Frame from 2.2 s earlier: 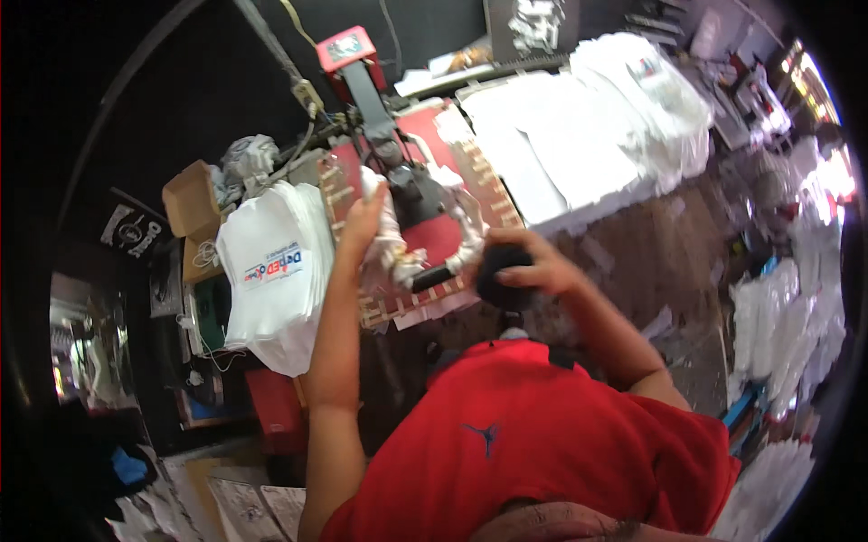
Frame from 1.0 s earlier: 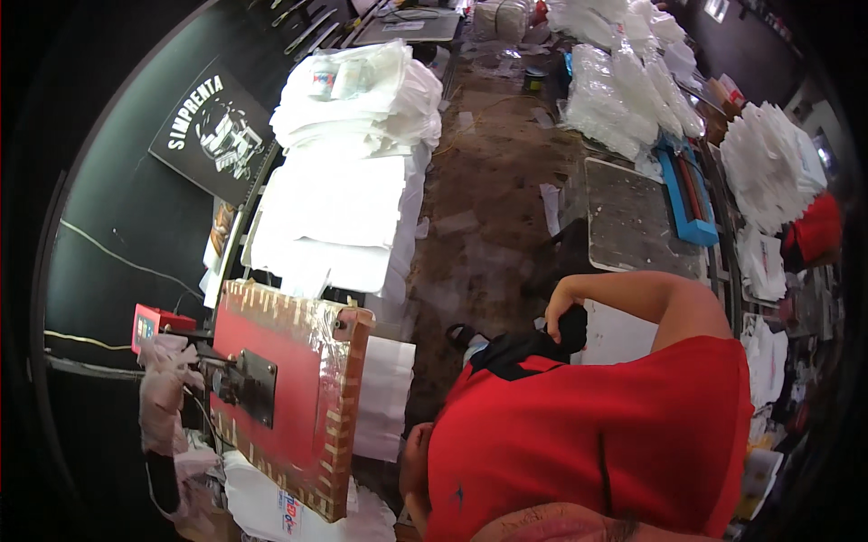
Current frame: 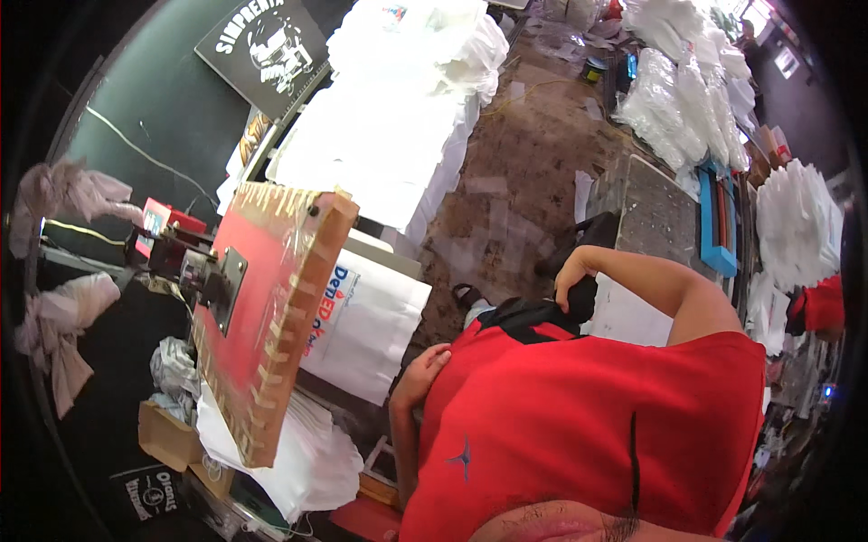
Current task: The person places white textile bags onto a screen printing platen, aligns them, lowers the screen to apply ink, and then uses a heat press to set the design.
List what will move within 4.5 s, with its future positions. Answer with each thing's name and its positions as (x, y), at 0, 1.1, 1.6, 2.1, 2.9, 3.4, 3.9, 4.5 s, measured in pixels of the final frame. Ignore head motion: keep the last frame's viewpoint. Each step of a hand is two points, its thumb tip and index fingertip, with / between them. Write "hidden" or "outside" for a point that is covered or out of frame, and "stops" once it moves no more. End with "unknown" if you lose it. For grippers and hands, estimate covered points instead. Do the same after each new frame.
black cloth: (579, 298) (321, 325) (284, 341) (289, 322) (298, 289) (316, 282) (335, 273) (326, 265)
left hand: (444, 349)/(448, 344) (405, 347)/(376, 338) (408, 346)/(381, 339) (406, 350)/(378, 347) (404, 354)/(377, 350) (403, 355)/(382, 343) (409, 358)/(386, 345) (401, 352)/(375, 338)
right hand: (562, 308)/(571, 312) (327, 327)/(312, 314) (285, 349)/(276, 341) (289, 341)/(282, 334) (294, 298)/(290, 291) (321, 283)/(310, 278) (329, 283)/(325, 271) (316, 272)/(303, 261)

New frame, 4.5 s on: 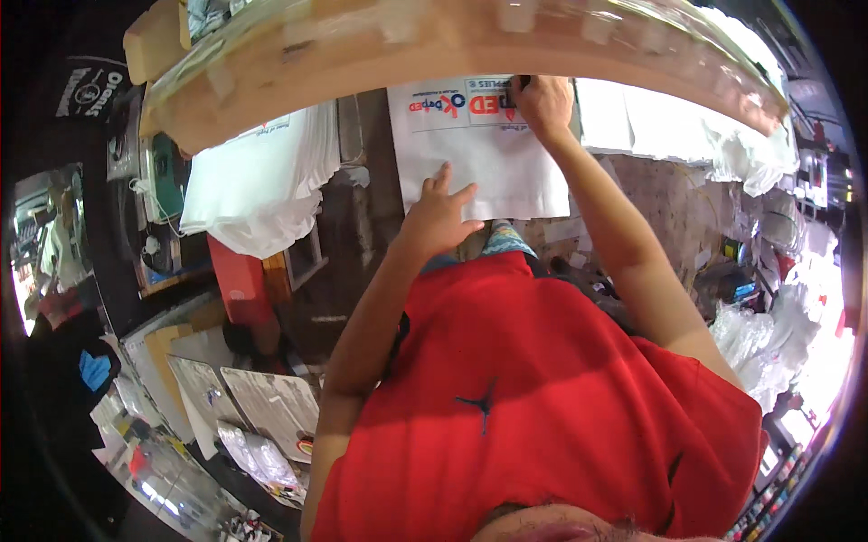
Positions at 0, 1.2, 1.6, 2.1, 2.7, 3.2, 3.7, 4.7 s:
black cloth: (522, 84) (524, 108) (416, 58) (423, 89) (424, 90) (546, 46) (632, 194) (611, 119)
white tote bag: (479, 142) (479, 142) (479, 142) (479, 142) (479, 142) (479, 142) (485, 135) (488, 118)
logo transfer film: (468, 104) (468, 104) (468, 104) (468, 104) (484, 112) (513, 84) (597, 140) hidden
left hand: (482, 221)/(477, 181) (449, 205)/(434, 178) (432, 161)/(419, 139) (412, 133)/(417, 126) (413, 137)/(419, 126) (414, 151)/(416, 132) (398, 175)/(394, 161) (442, 193)/(431, 182)
right hand: (507, 75)/(512, 56) (510, 120)/(500, 98) (414, 78)/(395, 58) (433, 111)/(416, 100) (426, 112)/(421, 105) (535, 62)/(533, 53) (639, 173)/(636, 172) (562, 196)/(565, 211)

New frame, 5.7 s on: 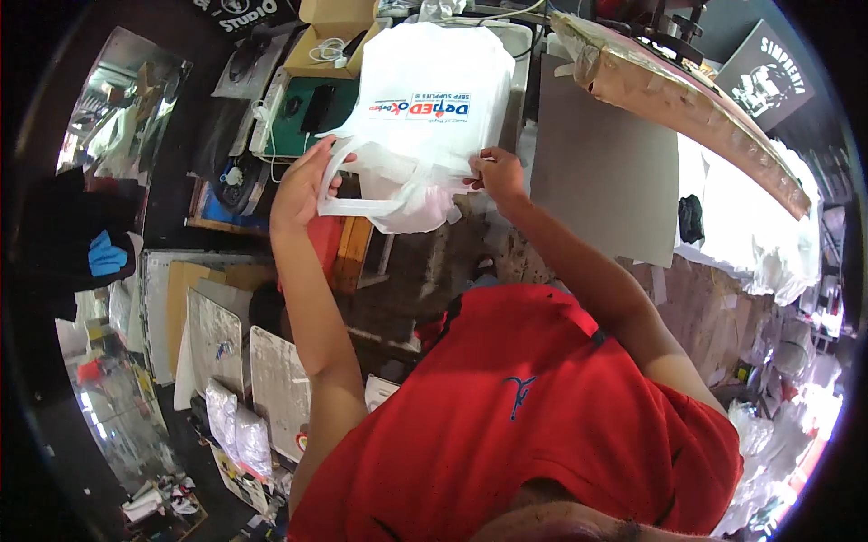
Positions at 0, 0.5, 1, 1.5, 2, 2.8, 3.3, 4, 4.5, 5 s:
white tote bag: hidden hidden hidden hidden hidden (754, 211) (761, 208) (817, 317) (778, 348) (688, 211)
left hand: (326, 144)/(337, 138) (314, 158)/(301, 152) (386, 173)/(351, 142) (343, 112)/(324, 114) (350, 89)/(341, 96) (625, 303)/(626, 294) (655, 291)/(653, 283) (735, 263)/(730, 276) (698, 211)/(700, 220) (572, 169)/(562, 173)
right hand: (468, 157)/(470, 158) (466, 169)/(469, 170) (448, 189)/(464, 153) (480, 123)/(486, 122) (467, 130)/(486, 123) (695, 242)/(703, 238) (697, 237)/(699, 234) (800, 343)/(800, 331) (697, 354)/(697, 331) (624, 273)/(614, 275)

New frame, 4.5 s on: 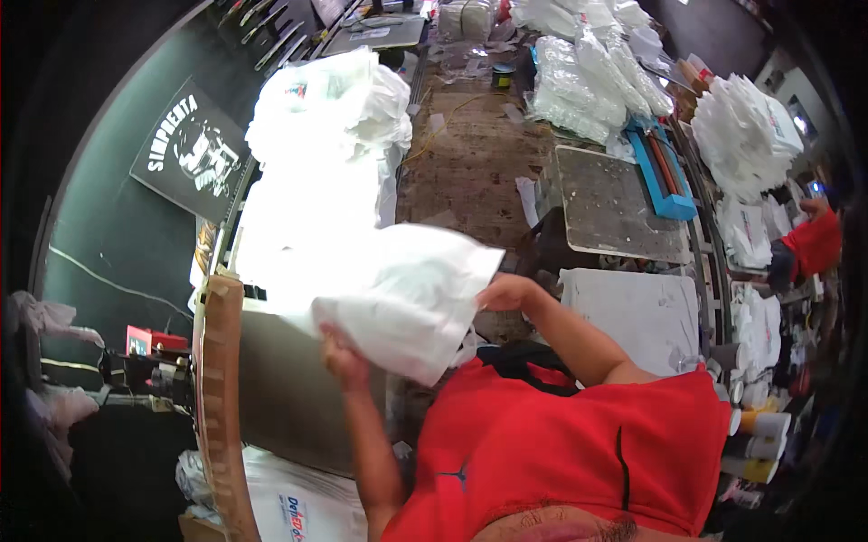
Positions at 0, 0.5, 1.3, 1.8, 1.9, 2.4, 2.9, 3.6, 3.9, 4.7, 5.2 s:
red heat press lid with handle: (214, 400) (214, 400) (214, 400) (214, 400) (214, 400) (214, 400) (214, 400) (214, 400) (214, 400) (278, 395) (309, 392)
white tote bag: (400, 298) (315, 397) (321, 411) stops
left hand: (320, 318)/(332, 297) (322, 424)/(329, 420) (346, 438)/(347, 446) (347, 436)/(350, 446) (347, 436)/(349, 446) (369, 387)/(321, 376) (366, 389)/(298, 369) (323, 387)/(277, 392) (377, 404)/(336, 420) unknown
right hand: (472, 282)/(449, 279) (404, 372)/(409, 378) (390, 339)/(390, 330) (390, 338)/(391, 330) (389, 337)/(391, 329) (392, 335)/(393, 327) (337, 376)/(318, 370) (297, 375)/(284, 363) (286, 380)/(261, 359) (425, 349)/(421, 347) (333, 381)/(328, 379)

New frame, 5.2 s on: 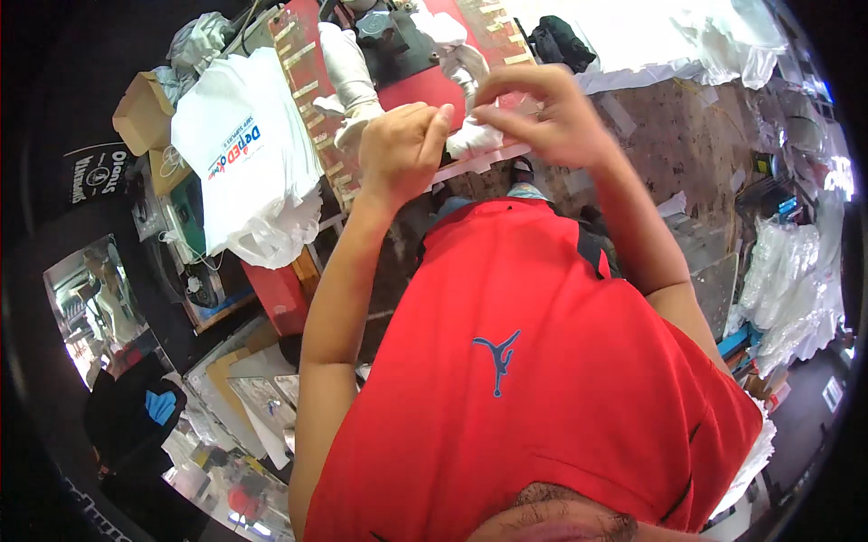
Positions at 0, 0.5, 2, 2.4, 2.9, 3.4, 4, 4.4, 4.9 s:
red heat press lid with handle: (407, 75) (427, 51) (417, 59) (410, 57) (415, 49) (406, 47) (432, 44) (389, 48) (389, 48)
logo transfer film: hidden hidden outside (501, 53) (493, 70) (482, 56) (693, 92) (663, 157) (636, 175)
left hand: (435, 103)/(428, 123) (444, 140)/(417, 111) (421, 135)/(420, 139) (429, 125)/(420, 125) (430, 136)/(423, 135) (431, 132)/(424, 133) (534, 183)/(535, 179) (614, 181)/(644, 157) (607, 166)/(620, 155)
right hand: (482, 111)/(477, 102) (422, 154)/(425, 130) (561, 2)/(561, 6) (449, 85)/(457, 56) (430, 97)/(444, 91) (424, 99)/(443, 101) (684, 96)/(666, 86) (669, 170)/(652, 148) (667, 188)/(662, 166)

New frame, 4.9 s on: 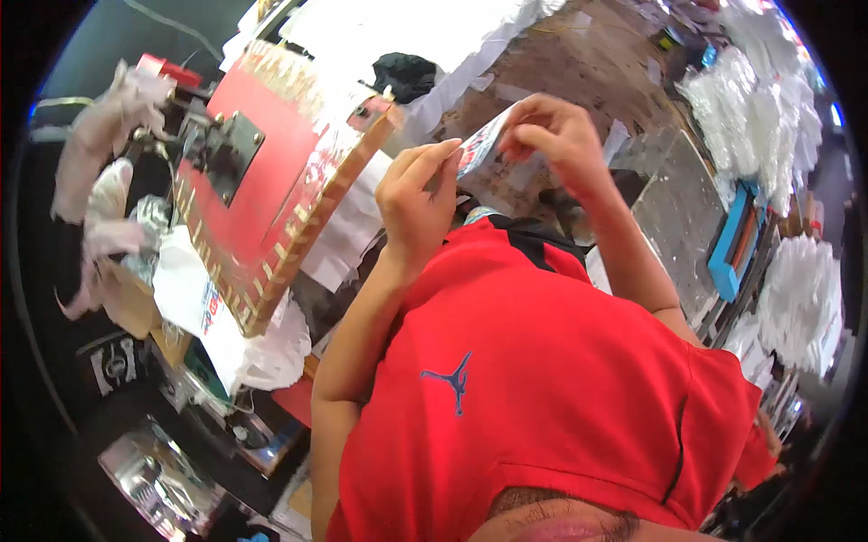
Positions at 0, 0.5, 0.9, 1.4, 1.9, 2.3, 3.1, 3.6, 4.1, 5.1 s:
white tote bag: (346, 224) (346, 224) (346, 224) (346, 224) (346, 224) (346, 224) (322, 198) (292, 207) stops
logo transfer film: (486, 141) (465, 159) (398, 190) (397, 185) (347, 252) (318, 193) (310, 169) stops
left hand: (457, 152)/(457, 136) (441, 218)/(431, 205) (357, 232)/(358, 235) (395, 228)/(406, 240) (345, 241)/(346, 233) (293, 237)/(284, 232) (320, 255)/(319, 260) (333, 210)/(314, 209) (351, 187)/(311, 177) (354, 193)/(315, 184)
right hand: (521, 129)/(506, 115) (502, 123)/(491, 119) (416, 155)/(410, 154) (413, 129)/(409, 135) (358, 221)/(320, 208) (341, 140)/(347, 134) (336, 132)/(343, 118) (337, 131)/(340, 118) (335, 131)/(338, 116) (361, 179)/(352, 139)

